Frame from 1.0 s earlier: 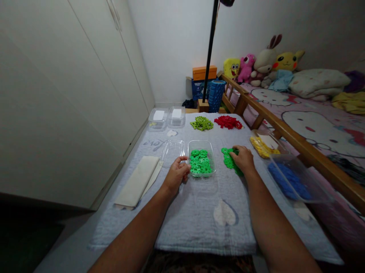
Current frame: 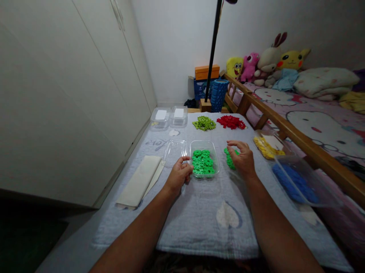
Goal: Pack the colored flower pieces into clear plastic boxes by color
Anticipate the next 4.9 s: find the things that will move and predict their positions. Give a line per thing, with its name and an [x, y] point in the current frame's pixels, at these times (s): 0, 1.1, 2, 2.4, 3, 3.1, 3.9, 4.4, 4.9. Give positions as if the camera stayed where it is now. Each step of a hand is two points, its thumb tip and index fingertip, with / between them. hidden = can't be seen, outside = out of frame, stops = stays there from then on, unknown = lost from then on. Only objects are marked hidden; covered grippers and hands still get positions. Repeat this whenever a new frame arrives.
green flower piece: hidden hidden hidden [230, 151] [226, 146] [217, 147] hidden hidden hidden
right hand: [229, 147]/[227, 146] [227, 150]/[226, 145] [227, 147]/[224, 146] [230, 152]/[230, 148] [225, 149]/[225, 146] [218, 151]/[218, 148] [239, 149]/[238, 149] [236, 156]/[235, 155] [237, 156]/[238, 155]

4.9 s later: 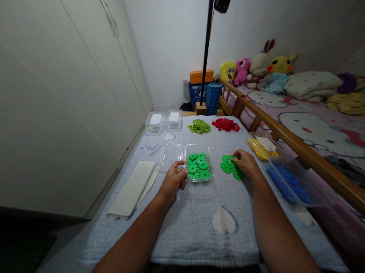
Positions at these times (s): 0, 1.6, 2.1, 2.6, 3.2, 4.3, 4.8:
green flower piece: [232, 158] [204, 157] hidden hidden hidden hidden hidden
right hand: [232, 159]/[233, 158] [205, 157]/[203, 159] [232, 147]/[230, 147] [232, 158]/[235, 158] [232, 154]/[234, 155] [230, 151]/[229, 151] [232, 156]/[233, 157]

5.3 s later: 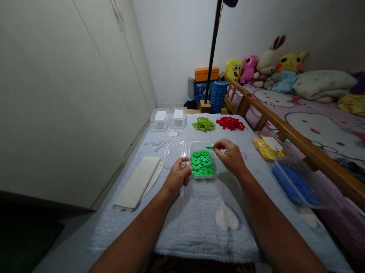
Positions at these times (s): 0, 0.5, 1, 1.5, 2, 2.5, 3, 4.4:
green flower piece: [228, 156] [228, 156] [228, 155] [222, 148] [200, 154] hidden hidden hidden
right hand: [215, 149]/[214, 150] [215, 145]/[213, 146] [228, 158]/[230, 157] [226, 148]/[226, 149] [205, 154]/[202, 155] [229, 163]/[229, 160] [229, 163]/[230, 162] [233, 156]/[233, 155]

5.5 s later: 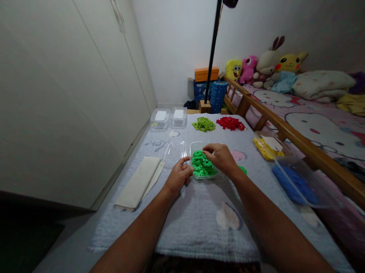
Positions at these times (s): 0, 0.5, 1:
right hand: [206, 151]/[203, 153] [239, 169]/[238, 164] [236, 165]/[236, 164]

